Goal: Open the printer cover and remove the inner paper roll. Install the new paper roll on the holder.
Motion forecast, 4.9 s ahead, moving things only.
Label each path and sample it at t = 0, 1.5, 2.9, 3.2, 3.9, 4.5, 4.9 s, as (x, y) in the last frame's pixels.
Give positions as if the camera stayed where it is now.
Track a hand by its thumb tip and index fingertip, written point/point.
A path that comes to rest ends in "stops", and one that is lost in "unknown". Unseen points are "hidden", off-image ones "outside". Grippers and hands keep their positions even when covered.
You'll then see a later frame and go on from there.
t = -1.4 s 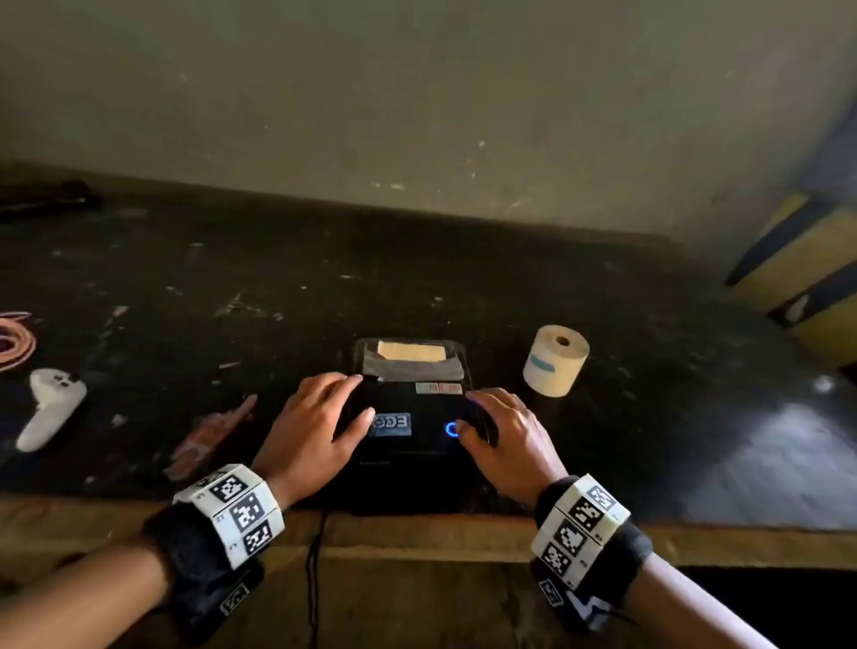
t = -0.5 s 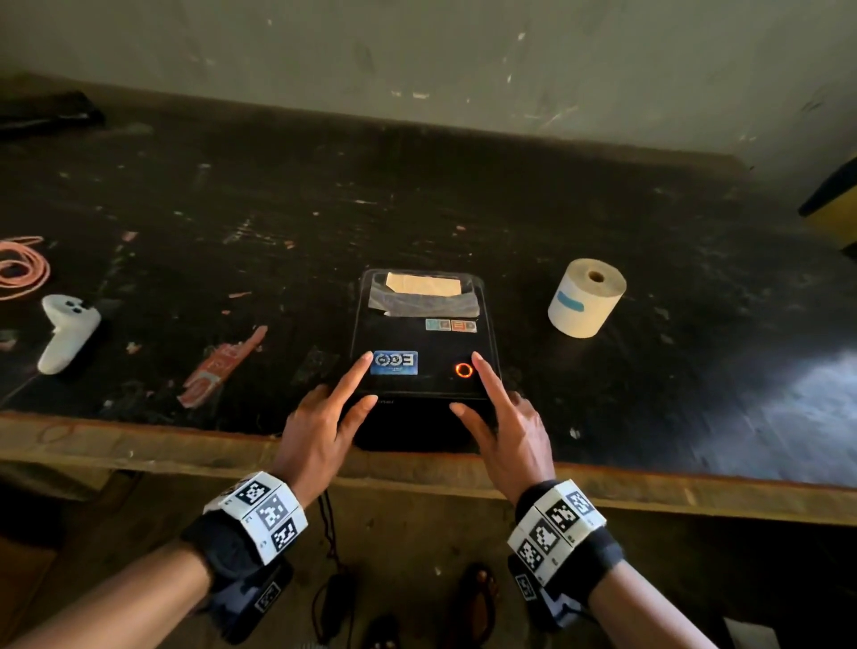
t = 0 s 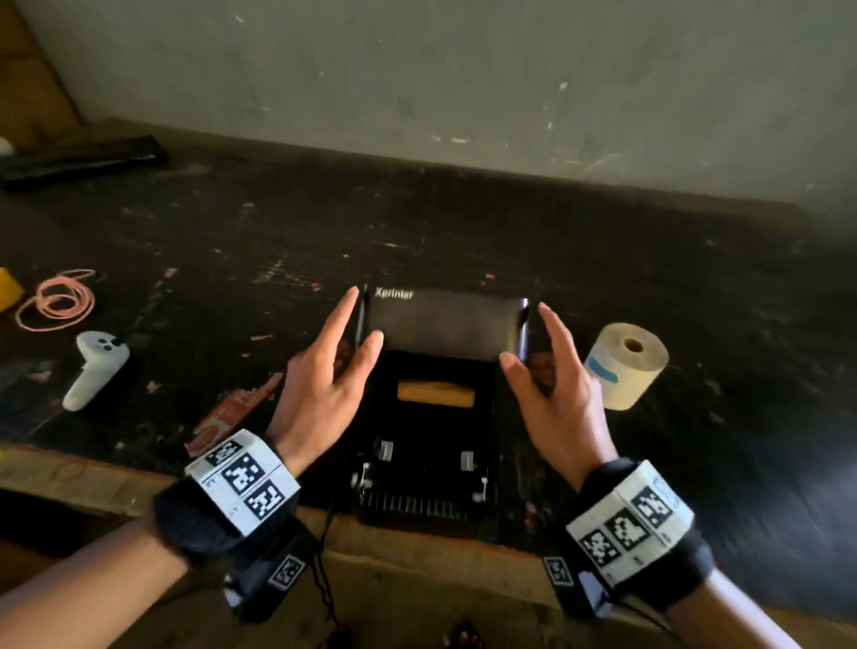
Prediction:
black label printer with hinged cover: (442, 325) (450, 289) stops
brown cardboard core: (435, 393) (569, 414) (656, 421) (648, 448) (644, 461) stops
white paper roll: (625, 365) (625, 365) (625, 365) (625, 365) (620, 363) (660, 374) (670, 400)
black roll holder spindle: hidden (627, 409) (742, 444) (720, 473) hidden hidden hidden
blue tape strip: (601, 371) (601, 371) (601, 371) (601, 371) (601, 371) (674, 369) (701, 398)
left hand: (380, 337)/(359, 283) (519, 412)/(517, 381) (643, 419)/(635, 409) (635, 452)/(628, 438) (609, 373)/(587, 365) (665, 363)/(656, 348) (692, 391)/(681, 377)
right hand: (506, 358)/(545, 298) (607, 428)/(623, 382) (775, 448)/(754, 439) (725, 483)/(719, 483) (661, 385)/(652, 341) (712, 389)/(719, 328) (714, 413)/(722, 366)

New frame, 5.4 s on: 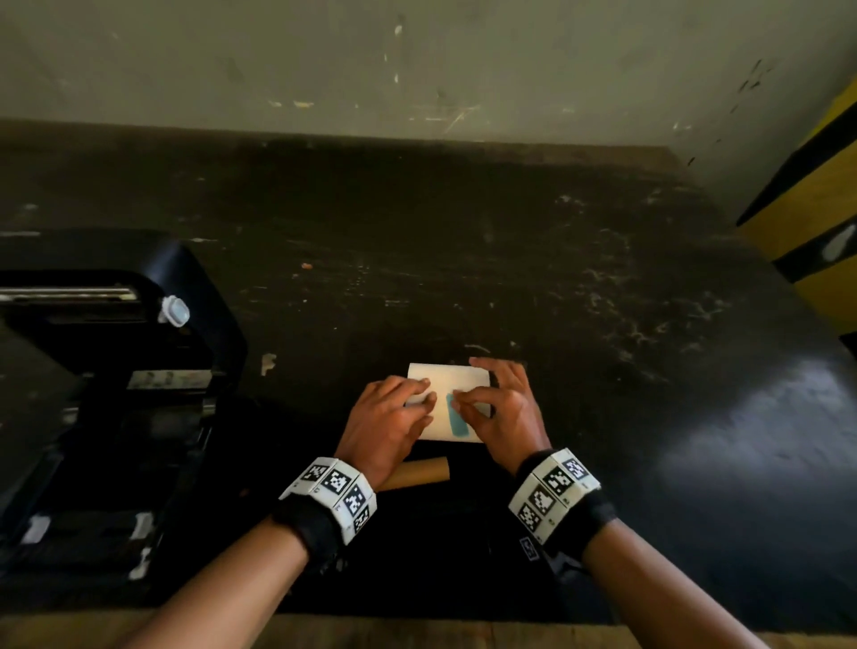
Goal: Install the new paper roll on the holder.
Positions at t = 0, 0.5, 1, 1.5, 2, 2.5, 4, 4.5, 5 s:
white paper roll: (447, 401) (448, 397) (445, 394) (445, 396) (444, 398) (440, 392) (447, 386) stops
black roll holder spindle: hidden hidden (480, 506) (479, 489) (571, 434) (528, 443) hidden hidden hidden
blue tape strip: (457, 415) (503, 453) (541, 525) stops
left hand: (430, 418)/(433, 406) (441, 414)/(434, 394) (438, 416)/(432, 393) (436, 422)/(434, 392) (417, 424)/(422, 391) (416, 422)/(423, 387) (402, 407)/(411, 369) (330, 493)/(333, 466) (351, 438)/(342, 428)
right hand: (460, 407)/(454, 398) (511, 438)/(506, 440) (542, 514)/(537, 498) (461, 517)/(479, 483) (584, 458)/(599, 461) (538, 462)/(560, 465) (469, 387)/(471, 354) stops

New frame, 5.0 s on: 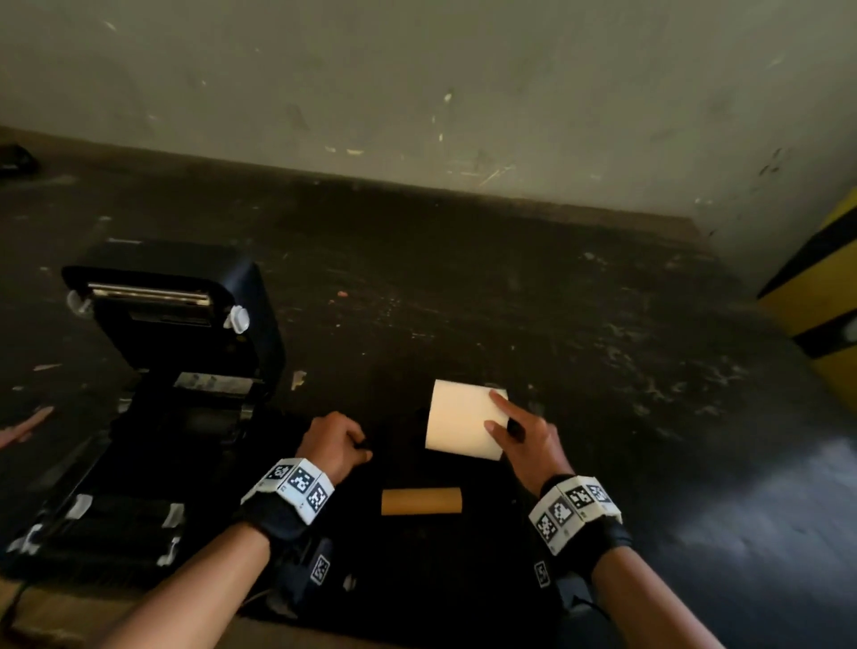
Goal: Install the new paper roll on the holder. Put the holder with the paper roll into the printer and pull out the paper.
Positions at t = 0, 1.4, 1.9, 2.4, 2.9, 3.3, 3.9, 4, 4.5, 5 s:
white paper roll: (466, 419) (468, 416) (466, 416) (255, 423) (125, 415) (140, 426) (151, 434) (142, 435) (146, 436) (150, 434)
black holder end plate: (362, 439) (427, 409) hidden hidden hidden hidden hidden hidden hidden hidden
left hand: (372, 456)/(365, 446) (430, 395)/(442, 366) (448, 429)/(441, 379) (227, 452)/(210, 381) (89, 434)/(104, 376) (107, 445)/(119, 390) (110, 448)/(131, 409) (85, 456)/(128, 415) (103, 475)/(86, 470) (94, 483)/(85, 472)
right hand: (489, 422)/(493, 390) (490, 421)/(495, 388) (480, 445)/(494, 391) (277, 462)/(294, 381) (140, 440)/(171, 373) (153, 457)/(181, 395) (173, 461)/(187, 414) (176, 456)/(183, 416) (168, 496)/(169, 465) (185, 488)/(186, 478)

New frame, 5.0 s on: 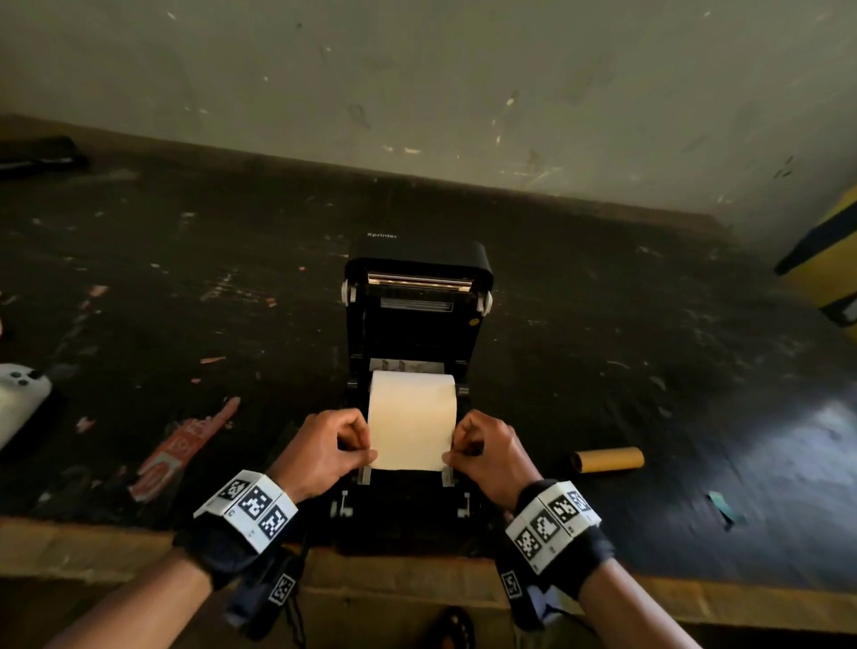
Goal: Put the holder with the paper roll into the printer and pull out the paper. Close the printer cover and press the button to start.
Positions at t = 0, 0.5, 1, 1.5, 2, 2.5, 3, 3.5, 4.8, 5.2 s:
black label printer with hinged cover: (416, 297) (416, 297) (416, 297) (416, 297) (416, 297) (416, 297) (416, 297) (416, 297) (418, 297) (412, 373)
white paper roll: (412, 409) (411, 408) (412, 409) (412, 411) (410, 414) (408, 417) (412, 429) (416, 454) (412, 440) (412, 440)
left hand: (377, 455)/(369, 445) (375, 458)/(365, 448) (376, 454)/(362, 448) (371, 457)/(362, 446) (363, 457)/(373, 445) (383, 516)/(386, 499) (393, 540)/(390, 531) outside/(383, 634) (375, 278)/(366, 267) (365, 435)/(348, 351)
right hand: (444, 456)/(456, 446) (442, 454)/(459, 445) (441, 459)/(457, 451) (442, 454)/(456, 447) (448, 467)/(445, 464) (430, 513)/(428, 505) (446, 535)/(443, 540) (447, 639)/(441, 637) (472, 290)/(479, 283) (466, 429)/(480, 348)

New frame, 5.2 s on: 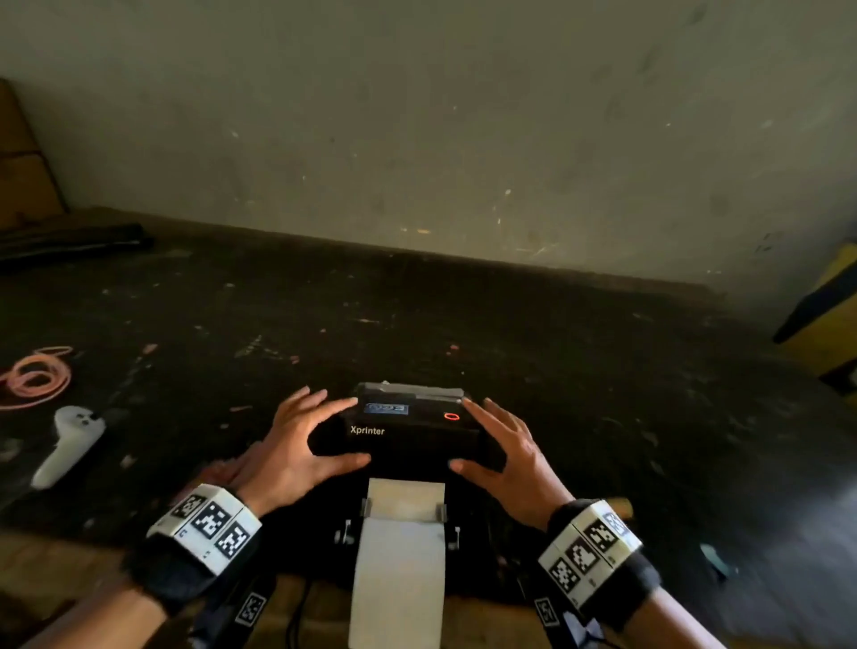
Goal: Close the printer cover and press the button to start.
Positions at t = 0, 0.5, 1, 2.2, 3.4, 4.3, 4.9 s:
black label printer with hinged cover: (408, 418) (408, 472) stops
left hand: (365, 463)/(356, 397) (380, 553)/(360, 472) stops
right hand: (452, 464)/(465, 396) (439, 561)/(451, 480) (435, 565)/(450, 482) (436, 563)/(452, 482) (434, 568)/(453, 482) stops

